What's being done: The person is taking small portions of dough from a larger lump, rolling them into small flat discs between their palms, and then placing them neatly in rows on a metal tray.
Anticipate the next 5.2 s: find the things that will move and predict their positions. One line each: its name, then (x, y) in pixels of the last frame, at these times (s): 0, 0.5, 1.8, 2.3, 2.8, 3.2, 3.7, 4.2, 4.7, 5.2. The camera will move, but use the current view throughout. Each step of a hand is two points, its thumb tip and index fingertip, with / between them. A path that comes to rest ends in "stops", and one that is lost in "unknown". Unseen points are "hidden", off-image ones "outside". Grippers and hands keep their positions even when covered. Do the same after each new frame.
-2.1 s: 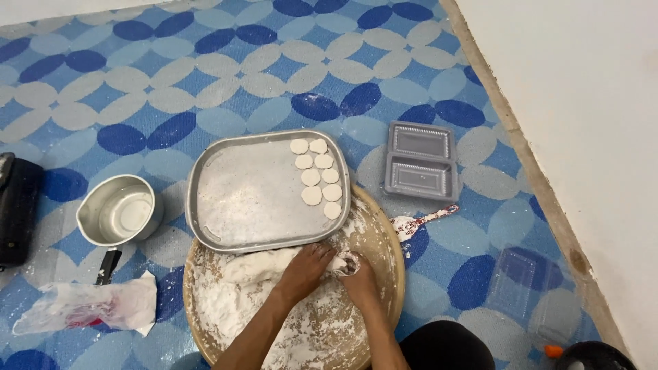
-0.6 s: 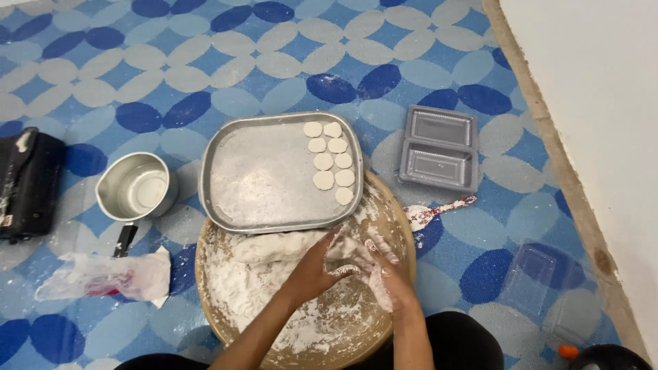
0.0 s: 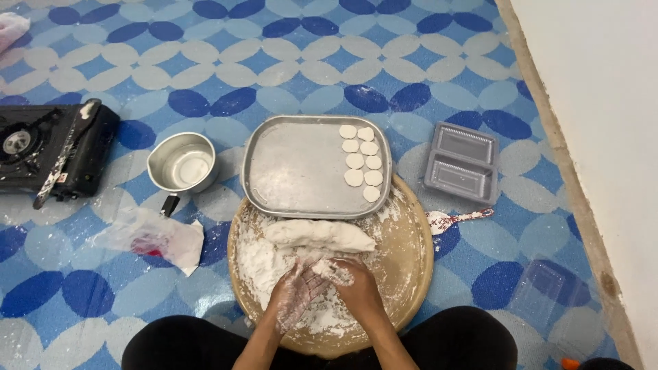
small piece of white dough: (321, 268) (313, 281) (315, 287) (311, 283) (315, 276) (320, 272) (319, 277) (319, 273) hidden hidden
left hand: (297, 262)/(311, 260) (316, 290)/(308, 277) (309, 279)/(313, 282) (297, 268)/(316, 283) (306, 281)/(311, 269) (300, 275)/(305, 271) (303, 279)/(307, 273) (278, 265)/(280, 257) (258, 261)/(259, 260) (261, 260)/(262, 260)
right hand: (342, 292)/(331, 263) (311, 312)/(320, 268) (307, 303)/(313, 277) (310, 308)/(319, 271) (316, 294)/(324, 276) (314, 287)/(326, 267) (320, 298)/(326, 276) (320, 284)/(326, 269) (309, 302)/(295, 293) (317, 286)/(309, 280)

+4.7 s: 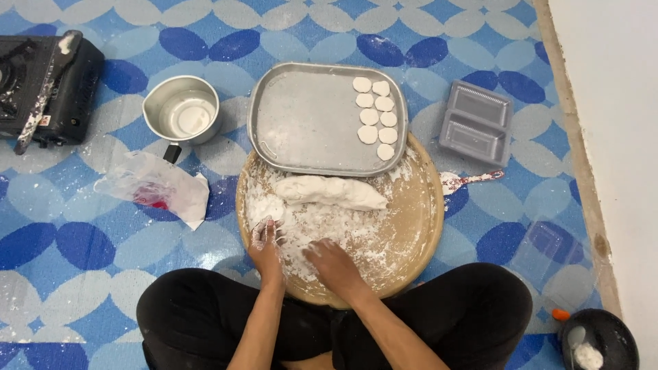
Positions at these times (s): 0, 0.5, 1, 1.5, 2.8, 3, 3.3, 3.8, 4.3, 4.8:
left hand: (269, 224)/(269, 224) (272, 223)/(272, 224) (275, 225)/(274, 226) (279, 226)/(278, 228) (283, 223)/(282, 225) (282, 224)/(283, 226) (281, 224)/(281, 225) (282, 225)/(281, 227) (299, 230)/(296, 226) (317, 262)/(332, 236)
right hand: (320, 265)/(306, 256) (329, 250)/(320, 244) (351, 240)/(356, 231) (338, 253)/(329, 228) (347, 288)/(333, 269) (336, 288)/(326, 267) (329, 274)/(315, 267) (335, 271)/(328, 267) (343, 265)/(338, 246) (347, 254)/(347, 239)

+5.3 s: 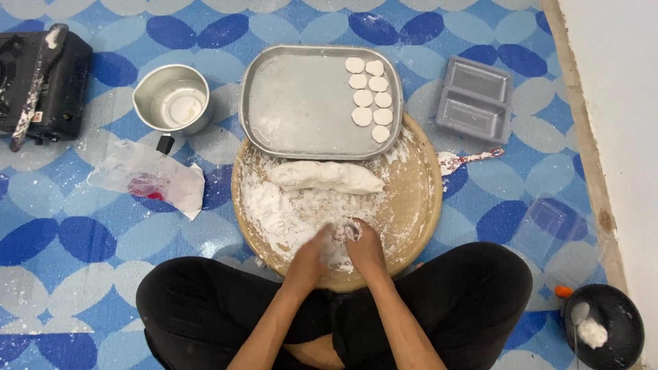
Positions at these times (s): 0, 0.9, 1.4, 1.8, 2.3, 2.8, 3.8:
small piece of white dough: (347, 232) (322, 233) (325, 236) (325, 235) (324, 231) (323, 235) (327, 227)
left hand: (326, 257)/(331, 225) (322, 235)/(315, 229) (315, 235)/(315, 231) (319, 238)/(315, 231) (324, 241)/(316, 228) (317, 234)/(312, 228) (327, 244)/(316, 219)
right hand: (347, 239)/(346, 226) (326, 241)/(329, 231) (330, 240)/(335, 229) (332, 243)/(336, 228) (334, 239)/(337, 226) (324, 247)/(331, 226) (339, 236)/(357, 230)

